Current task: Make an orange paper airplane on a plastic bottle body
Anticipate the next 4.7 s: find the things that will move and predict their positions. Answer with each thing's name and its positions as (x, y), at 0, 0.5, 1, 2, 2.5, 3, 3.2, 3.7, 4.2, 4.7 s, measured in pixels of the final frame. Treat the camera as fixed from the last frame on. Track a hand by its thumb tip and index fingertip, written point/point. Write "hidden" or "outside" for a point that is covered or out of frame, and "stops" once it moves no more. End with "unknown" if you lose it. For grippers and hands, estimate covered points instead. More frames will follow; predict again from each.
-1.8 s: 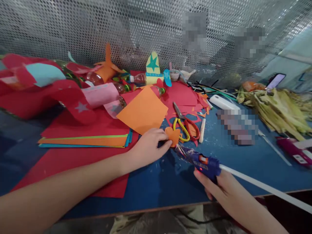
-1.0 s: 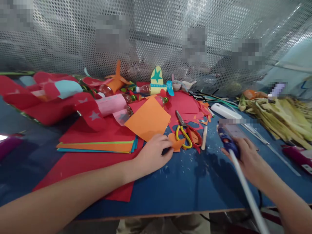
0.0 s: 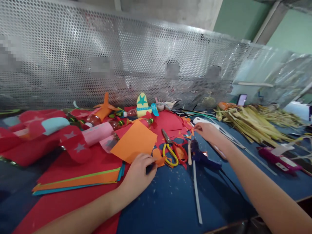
rectangular orange paper strip: hidden hidden hidden (186, 120) (188, 124) (188, 122) (190, 119) (192, 118) (190, 116) (179, 174)
left hand: (155, 165)/(157, 168) (156, 164)/(158, 166) (156, 163)/(157, 169) (157, 162)/(154, 173) (156, 163)/(156, 173) (157, 162)/(155, 173) stops
right hand: (195, 130)/(193, 130) (186, 123)/(188, 121) (186, 123)/(187, 122) (189, 115)/(190, 113) (185, 115)/(185, 115) (188, 118)/(188, 118) (189, 115)/(189, 115) (191, 112)/(190, 112) (187, 111)/(185, 111) (172, 166)/(171, 165)

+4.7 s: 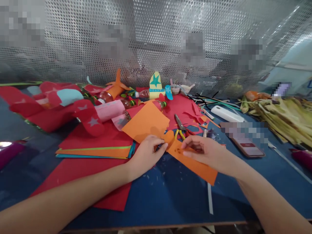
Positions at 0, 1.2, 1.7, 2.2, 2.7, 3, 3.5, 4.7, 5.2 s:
rectangular orange paper strip: (192, 161) (188, 174) (187, 171) (188, 174) (188, 175) (198, 167) (178, 149) (184, 135) (184, 138)
left hand: (167, 144)/(162, 155) (168, 145)/(163, 157) (167, 146)/(162, 158) (168, 146)/(162, 158) (168, 146)/(163, 158) (164, 147)/(171, 146) (172, 146)/(170, 156) (172, 148)/(176, 141) (172, 149)/(173, 140)
right hand: (184, 152)/(183, 151) (183, 156)/(180, 160) (183, 154)/(181, 156) (182, 155)/(179, 157) (182, 156)/(177, 158) (189, 145)/(189, 144) (191, 135)/(191, 134) (195, 143)/(193, 140) (191, 147)/(195, 142)

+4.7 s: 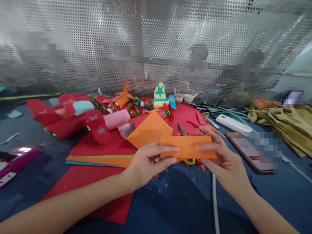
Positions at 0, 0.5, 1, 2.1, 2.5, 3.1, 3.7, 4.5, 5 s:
rectangular orange paper strip: (187, 147) (187, 149) (187, 147) (186, 148) (182, 151) (182, 153) (183, 154) (181, 142) (183, 143)
left hand: (175, 159)/(178, 152) (175, 161)/(176, 151) (170, 155)/(172, 152) (174, 152)/(166, 143) (180, 158)/(179, 152) (177, 155)/(178, 152) (178, 160)/(176, 157) (175, 147)/(178, 146) (174, 148)/(176, 147)
right hand: (198, 155)/(196, 152) (194, 159)/(198, 154) (194, 156)/(201, 159) (195, 151)/(203, 139) (191, 153)/(197, 144) (186, 161)/(184, 149) (185, 159)/(183, 156) (199, 143)/(192, 148) (195, 143)/(193, 148)

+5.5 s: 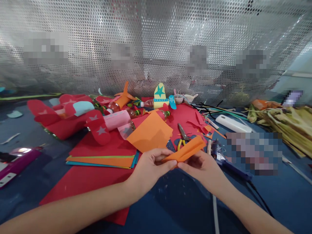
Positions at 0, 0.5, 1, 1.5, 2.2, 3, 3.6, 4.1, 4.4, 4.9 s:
rectangular orange paper strip: (185, 151) (186, 148) (186, 148) (184, 148) (189, 159) (194, 188) (208, 220) (190, 191) (194, 187) (191, 187)
small rounded orange paper cutout: (176, 162) (176, 162) (176, 162) (176, 162) (176, 162) (171, 151) (176, 163) (173, 150) stops
left hand: (179, 164)/(173, 156) (180, 164)/(175, 158) (182, 164)/(175, 158) (180, 163)/(176, 155) (166, 149)/(168, 138) (174, 166)/(177, 172) (167, 167)/(174, 165) (171, 163)/(175, 162) (174, 163)/(175, 165) (171, 166)/(173, 165)
right hand: (179, 162)/(177, 157) (189, 151)/(191, 156) (205, 142)/(202, 146) (194, 145)/(193, 147) (213, 138)/(193, 147) (188, 169)/(189, 163) (196, 198)/(192, 204) (185, 175)/(179, 171) (187, 171)/(183, 167) (184, 169)/(180, 168)

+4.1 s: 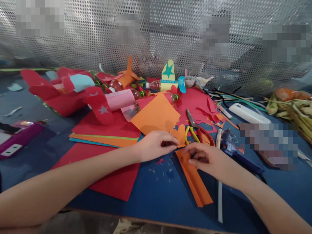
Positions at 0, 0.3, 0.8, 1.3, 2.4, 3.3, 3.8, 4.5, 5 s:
rectangular orange paper strip: (194, 177) (198, 174) (196, 173) (198, 172) (197, 173) (199, 170) (206, 161) (197, 132) (199, 137)
small rounded orange paper cutout: (179, 135) (178, 136) (179, 137) (179, 136) (179, 137) (179, 136) (179, 143) stops
left hand: (176, 148)/(180, 147) (180, 149)/(180, 150) (176, 151)/(178, 151) (176, 153)/(178, 152) (177, 152)/(178, 154) (176, 153)/(180, 152) (174, 152)/(188, 140) (174, 134)/(176, 134) (182, 147)/(181, 144)
right hand: (190, 161)/(184, 157) (193, 157)/(188, 153) (190, 156)/(185, 154) (190, 154)/(184, 154) (189, 157)/(183, 151) (191, 155)/(185, 153) (199, 148)/(198, 140) (205, 149)/(216, 132) (204, 147)/(202, 148)

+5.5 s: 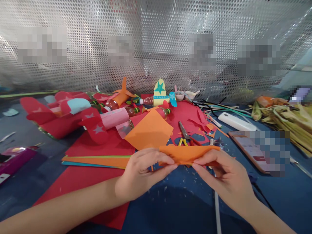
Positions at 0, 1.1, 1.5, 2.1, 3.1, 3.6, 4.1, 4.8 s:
rectangular orange paper strip: (188, 155) (188, 155) (180, 156) (179, 156) (177, 153) (178, 155) (186, 153) (193, 143)
left hand: (174, 166)/(173, 168) (177, 167)/(167, 144) (178, 165)/(177, 162) (176, 164)/(176, 164) (176, 160)/(176, 158) (176, 162)/(175, 163) (178, 160)/(178, 146) (177, 158)/(181, 148)
right hand: (195, 165)/(198, 168) (197, 161)/(202, 156) (189, 166)/(193, 157) (189, 163)/(193, 157) (200, 157)/(196, 151) (189, 163)/(184, 155) (194, 158)/(190, 152) (204, 148)/(200, 144)

